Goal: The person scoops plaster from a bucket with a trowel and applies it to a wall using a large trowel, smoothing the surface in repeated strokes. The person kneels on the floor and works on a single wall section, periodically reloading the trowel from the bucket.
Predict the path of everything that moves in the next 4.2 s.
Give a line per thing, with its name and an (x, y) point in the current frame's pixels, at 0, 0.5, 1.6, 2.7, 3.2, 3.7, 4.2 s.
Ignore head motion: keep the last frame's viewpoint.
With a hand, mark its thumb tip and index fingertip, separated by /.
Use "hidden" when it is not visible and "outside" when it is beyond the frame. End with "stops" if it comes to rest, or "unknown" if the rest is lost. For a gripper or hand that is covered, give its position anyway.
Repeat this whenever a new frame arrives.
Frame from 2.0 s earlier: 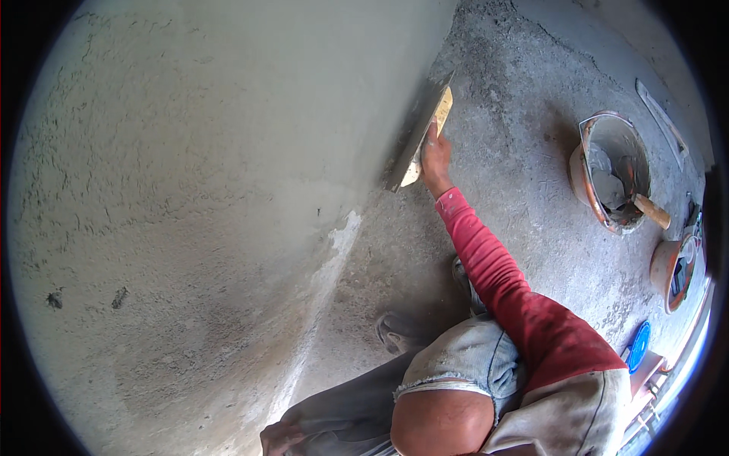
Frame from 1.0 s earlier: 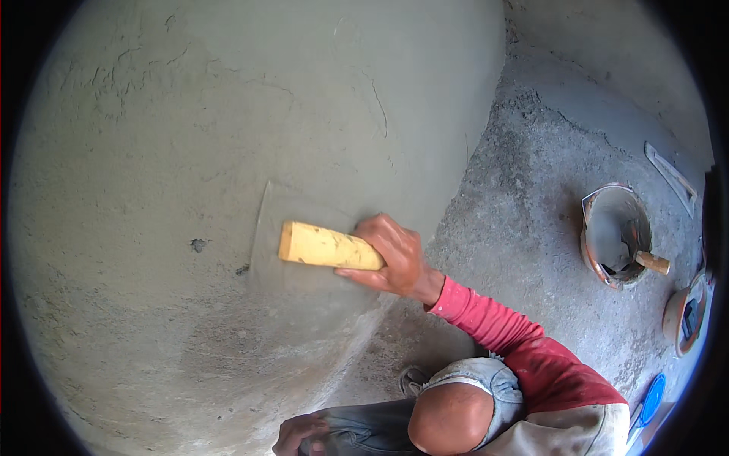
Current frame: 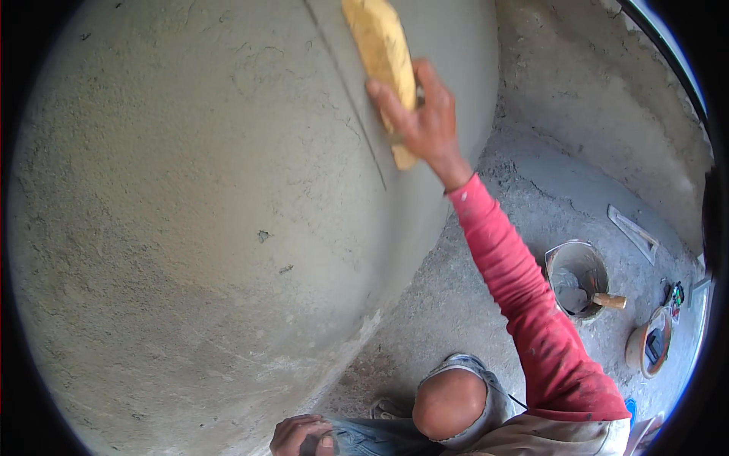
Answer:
large rectangular plastering trowel with wooden handle: (382, 80) (397, 115) outside outside outside (430, 83) outside
left hand: (326, 433)/(323, 425) (333, 426)/(330, 417) (343, 393)/(340, 387) (347, 383)/(345, 375) stops
right hand: (371, 91)/(398, 84) (409, 82)/(401, 106) outside outside (422, 7)/(434, 6) (435, 59)/(434, 77) outside

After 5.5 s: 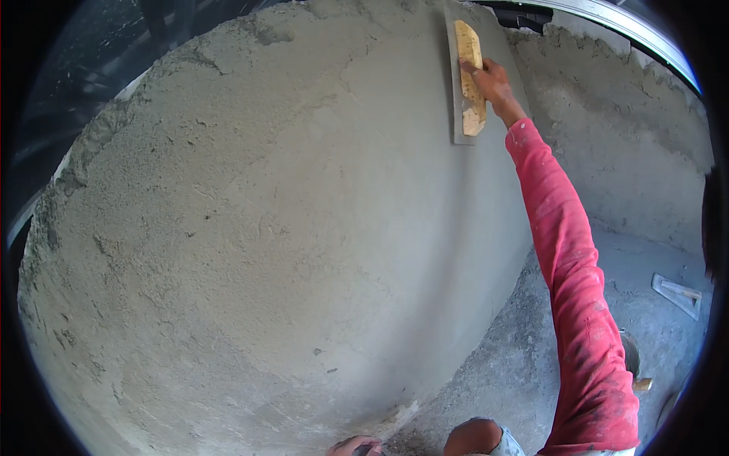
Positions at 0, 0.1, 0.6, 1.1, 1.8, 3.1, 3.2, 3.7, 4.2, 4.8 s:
large rectangular plastering trowel with wooden handle: (467, 75) (451, 69) (404, 301) (380, 254) (515, 288) hidden hidden hidden hidden hidden
small scooping trowel with wooden handle: (641, 385) (641, 385) (641, 385) (641, 385) (641, 385) (641, 365) (639, 354) (638, 391) (617, 412) (640, 372)
orange bucket of plaster: (630, 358) (630, 358) (630, 358) (630, 358) (630, 358) (630, 358) hidden hidden hidden (598, 376)
left hand: (379, 445)/(376, 440) (376, 447)/(374, 444) (350, 445)/(366, 444) (345, 443)/(366, 442) (424, 404)/(444, 413) unknown
right hand: (461, 61)/(475, 65) (443, 54)/(450, 58) (419, 303)/(417, 274) (392, 276)/(404, 249) (534, 273)/(515, 275) (646, 391)/(638, 378) (648, 387)/(639, 372) (630, 425)/(633, 402) (615, 433)/(616, 425) (651, 399)/(650, 387)

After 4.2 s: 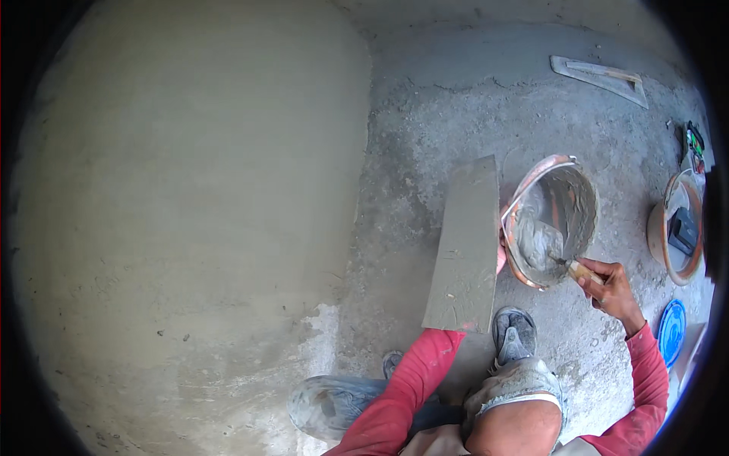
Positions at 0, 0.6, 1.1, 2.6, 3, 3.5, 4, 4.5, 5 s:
large rectangular plastering trowel with wooden handle: hidden hidden (478, 152) (418, 142) (234, 109) (114, 19) (27, 263) (123, 15) (43, 322)
small scooping trowel with wooden handle: (562, 261) (554, 221) (414, 324) (213, 381) stops
right hand: (580, 281)/(578, 265) (612, 249)/(606, 223) (621, 270)/(619, 232) (520, 171)/(503, 184) (246, 48)/(203, 93) unknown

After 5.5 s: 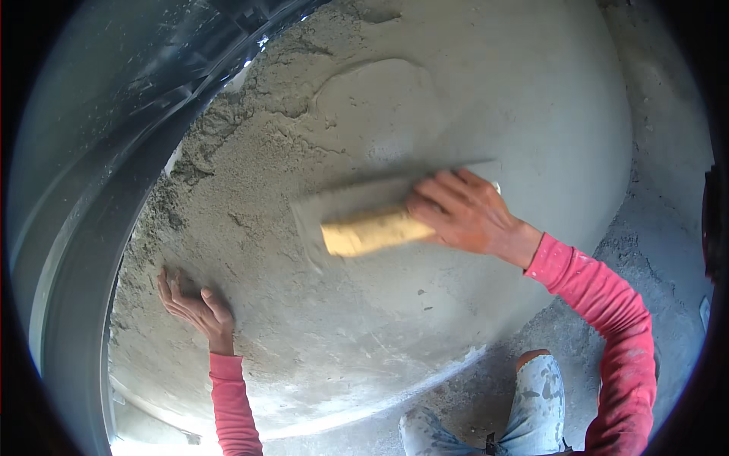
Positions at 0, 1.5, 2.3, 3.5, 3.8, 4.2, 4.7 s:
large rectangular plastering trowel with wooden handle: (399, 217) (409, 229) (566, 25) (409, 214) (424, 186) (553, 120) (431, 84)
right hand: (408, 217)/(413, 196) (414, 227)/(413, 206) outside (421, 236)/(432, 214) (439, 209)/(450, 185) (545, 108)/(565, 116) (423, 93)/(445, 74)

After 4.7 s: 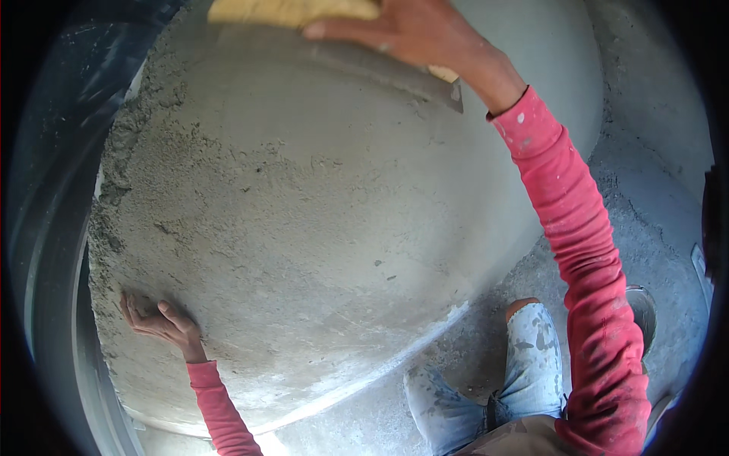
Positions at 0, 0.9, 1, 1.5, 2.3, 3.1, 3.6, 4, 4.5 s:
large rectangular plastering trowel with wooden handle: (336, 34) (386, 96) (453, 71) (498, 164) (390, 210) (546, 67) (420, 192) (488, 54) (518, 130)
right hand: (322, 47)/(357, 21) (393, 131)/(418, 110) (437, 92)/(467, 83) (511, 144)/(508, 162) (391, 208)/(411, 182) (541, 45)/(554, 60) (429, 208)/(441, 172) (479, 71)/(500, 68) (527, 101)/(526, 124)

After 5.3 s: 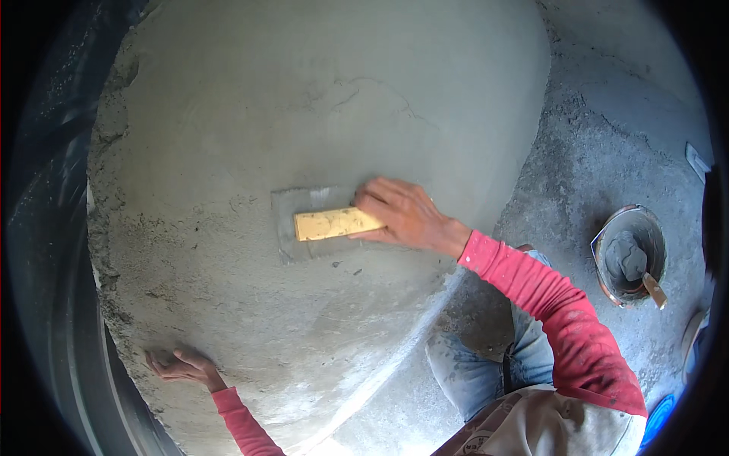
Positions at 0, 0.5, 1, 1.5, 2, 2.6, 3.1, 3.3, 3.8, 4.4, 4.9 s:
large rectangular plastering trowel with wooden handle: (347, 221) (444, 110) (449, 120) (361, 248) (693, 281) (687, 278) (577, 267) (584, 271) (559, 266) (546, 289) (542, 302)
small scooping trowel with wooden handle: (644, 276) (644, 276) (644, 276) (644, 276) (644, 276) (644, 276) (644, 276) (640, 269) (625, 274) (586, 331) (609, 315)
orange bucket of plaster: (629, 254) (629, 254) (629, 254) (629, 254) (629, 254) (629, 254) (629, 254) (629, 254) (610, 278) (592, 320) (588, 332)
right hand: (350, 225)/(361, 197) (434, 96)/(460, 101) (454, 95)/(459, 116) (372, 254)/(373, 236) (703, 267)/(693, 255) (689, 277)/(681, 259) (666, 278)/(681, 279) (648, 267)/(665, 278) (650, 297)/(635, 279) (598, 353)/(592, 330) (607, 357)/(606, 332)

